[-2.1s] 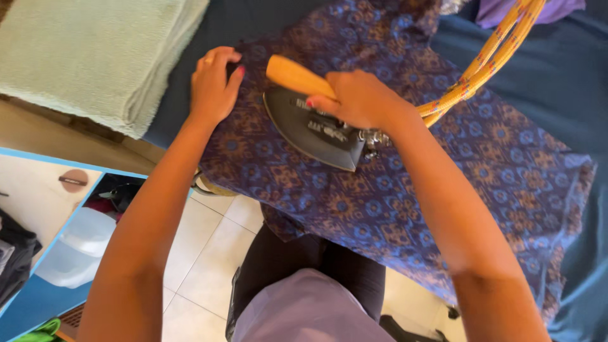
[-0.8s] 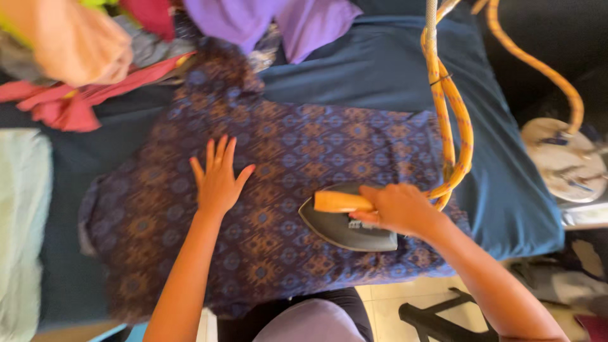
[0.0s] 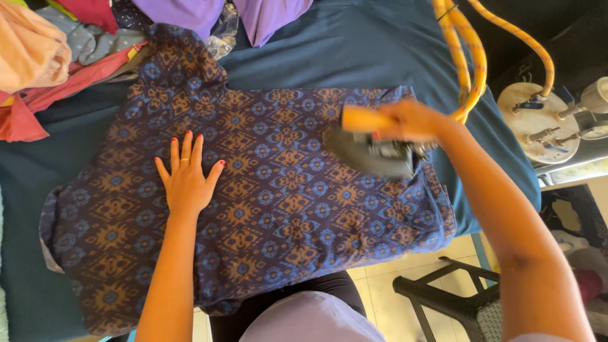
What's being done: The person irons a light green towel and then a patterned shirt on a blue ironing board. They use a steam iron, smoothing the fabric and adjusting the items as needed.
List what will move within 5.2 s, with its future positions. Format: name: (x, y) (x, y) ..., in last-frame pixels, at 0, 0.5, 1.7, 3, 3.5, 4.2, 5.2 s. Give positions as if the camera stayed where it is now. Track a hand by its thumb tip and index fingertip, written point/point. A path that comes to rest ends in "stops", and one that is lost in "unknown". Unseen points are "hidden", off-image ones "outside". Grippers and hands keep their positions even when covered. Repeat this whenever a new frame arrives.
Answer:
steam iron with wooden handle: (372, 144) (369, 144) (366, 125) (210, 127) (165, 114) (186, 130) (281, 127)
dark blue patterned shirt: (245, 190) (245, 190) (238, 171) (267, 191) (266, 191) (270, 183) (275, 185)
left hand: (222, 163)/(198, 136) (227, 158)/(201, 132) (197, 141)/(174, 122) (154, 139)/(139, 136) (144, 141)/(133, 136) (130, 135)/(126, 128) (143, 150)/(126, 128)
right hand: (377, 138)/(382, 126) (373, 131)/(387, 121) (183, 77)/(159, 58) (215, 104)/(234, 97) (166, 88)/(194, 79) (169, 109)/(190, 94) (283, 106)/(295, 94)

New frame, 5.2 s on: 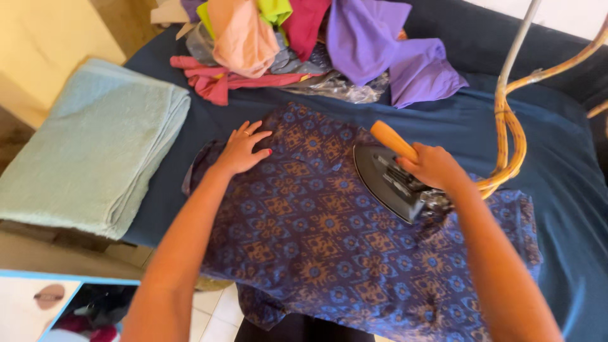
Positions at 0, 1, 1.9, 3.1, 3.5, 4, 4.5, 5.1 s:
steam iron with wooden handle: (394, 178) (261, 209) (411, 250) (395, 205) (458, 225) (486, 229) (495, 304) (499, 219)
left hand: (270, 148)/(268, 128) (221, 158)/(209, 154) (249, 145)/(250, 128) (326, 169)/(321, 145) (337, 178)/(334, 152) (330, 178)/(338, 165) (364, 191)/(364, 169) (366, 191)/(365, 166)
right hand: (399, 163)/(412, 158) (265, 195)/(280, 180) (426, 238)/(444, 225) (401, 184)/(418, 179) (470, 211)/(493, 211) (485, 224)/(484, 207) (514, 317)/(514, 290) (509, 214)/(515, 205)

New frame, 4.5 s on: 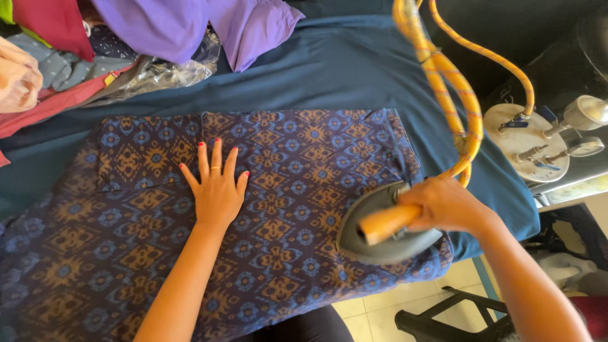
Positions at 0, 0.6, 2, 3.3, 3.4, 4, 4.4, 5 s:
steam iron with wooden handle: (389, 225) (374, 141) (326, 179) (280, 258) (319, 257) (332, 156) (387, 239) (371, 128)
dark blue patterned shirt: (237, 223) (237, 223) (237, 223) (225, 226) stops
left hand: (245, 173)/(235, 149) (247, 171)/(234, 146) (36, 257)/outside (50, 264)/outside (51, 268)/(5, 241) (271, 209)/(251, 177) stops
right hand: (410, 223)/(403, 201) (382, 131)/(385, 119) (343, 167)/(336, 148) (307, 257)/(280, 233) (348, 255)/(326, 237) (340, 140)/(347, 129) (407, 240)/(401, 221) (382, 110)/(388, 104)

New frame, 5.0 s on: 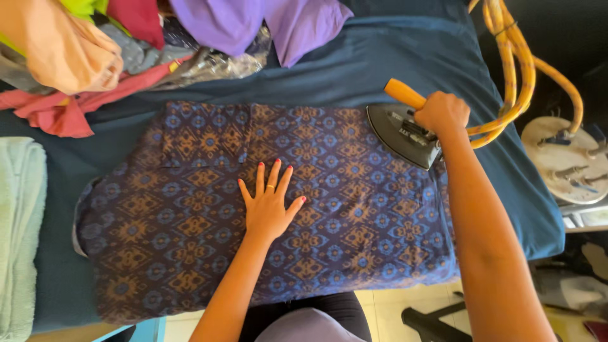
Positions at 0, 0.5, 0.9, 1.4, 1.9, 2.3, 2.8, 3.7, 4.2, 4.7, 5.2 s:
steam iron with wooden handle: (407, 130) (388, 147) (373, 147) (341, 166) (291, 203) (214, 203) (160, 201) (293, 242) (337, 179) (405, 249) (414, 130)
dark blue patterned shirt: (271, 204) (271, 204) (271, 204) (271, 204) (248, 211) (256, 205) (252, 205) (260, 208) (270, 210) stops
left hand: (303, 199)/(289, 167) (305, 197)/(290, 165) (304, 195)/(289, 163) (198, 230)/(188, 202) (105, 226)/(62, 215) (106, 214)/(98, 209) (76, 214)/(75, 206) (125, 212)/(87, 195) (275, 211)/(251, 181) (270, 219)/(252, 187) (270, 212)/(255, 182)
right hand: (420, 114)/(427, 108) (400, 132)/(405, 119) (387, 139)/(390, 128) (351, 151)/(368, 144) (295, 189)/(309, 174) (210, 188)/(226, 171) (147, 195)/(163, 171) (306, 236)/(310, 215) (351, 167)/(356, 155) (430, 251)/(416, 234) (428, 114)/(432, 107)

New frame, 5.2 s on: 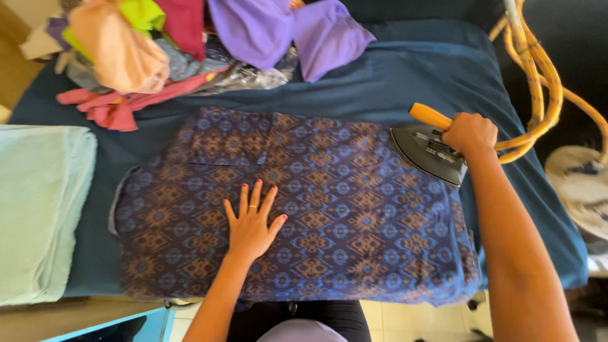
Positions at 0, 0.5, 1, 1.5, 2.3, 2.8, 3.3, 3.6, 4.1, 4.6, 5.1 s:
steam iron with wooden handle: (432, 149) (407, 155) (376, 178) (364, 152) (324, 165) (279, 185) (208, 194) (185, 197) (271, 247) (346, 145) (377, 250)
dark blue patterned shirt: (295, 209) (295, 209) (295, 209) (295, 209) (295, 209) (261, 212) (265, 209) (273, 211) (287, 208) stops
left hand: (284, 216)/(273, 187) (287, 215)/(276, 186) (289, 217)/(278, 187) (282, 216)/(268, 186) (215, 213)/(197, 185) (130, 209)/(115, 197) (118, 206)/(102, 194) (111, 204)/(104, 192) (164, 211)/(143, 192) (284, 197)/(268, 169) (290, 206)/(279, 179)
right hand: (447, 134)/(452, 128) (421, 140)/(422, 129) (393, 162)/(388, 152) (375, 145)/(374, 132) (324, 153)/(341, 144) (279, 169)/(295, 160) (205, 178)/(219, 164) (179, 188)/(182, 168) (281, 240)/(282, 221) (353, 129)/(369, 123) (390, 247)/(392, 228)

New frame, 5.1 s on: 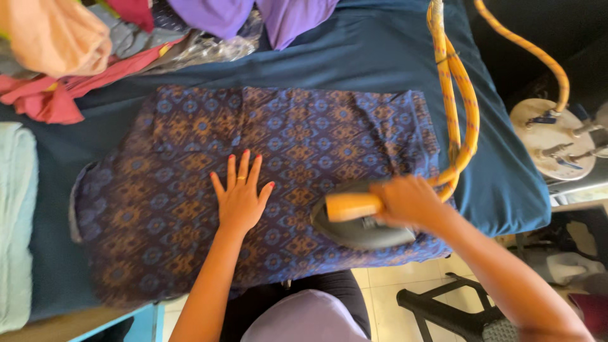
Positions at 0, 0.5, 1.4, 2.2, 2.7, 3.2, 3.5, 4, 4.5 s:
steam iron with wooden handle: (363, 216) (376, 136) (403, 205) (384, 139) (356, 113) (317, 114) (314, 165) (274, 162) (218, 218)
left hand: (272, 184)/(257, 157) (268, 185)/(255, 158) (267, 189)/(253, 161) (263, 159)/(244, 130) (252, 131)/(232, 108) (248, 145)/(238, 121) (223, 144)/(205, 121) (186, 150)/(183, 137) (102, 176)/(96, 154)
right hand: (376, 212)/(376, 193) (386, 121)/(396, 114) (420, 204)/(413, 185) (397, 128)/(392, 110) (366, 101)/(364, 87) (324, 97)/(330, 89) (326, 157)/(331, 149) (275, 146)/(288, 133) (215, 209)/(223, 191)

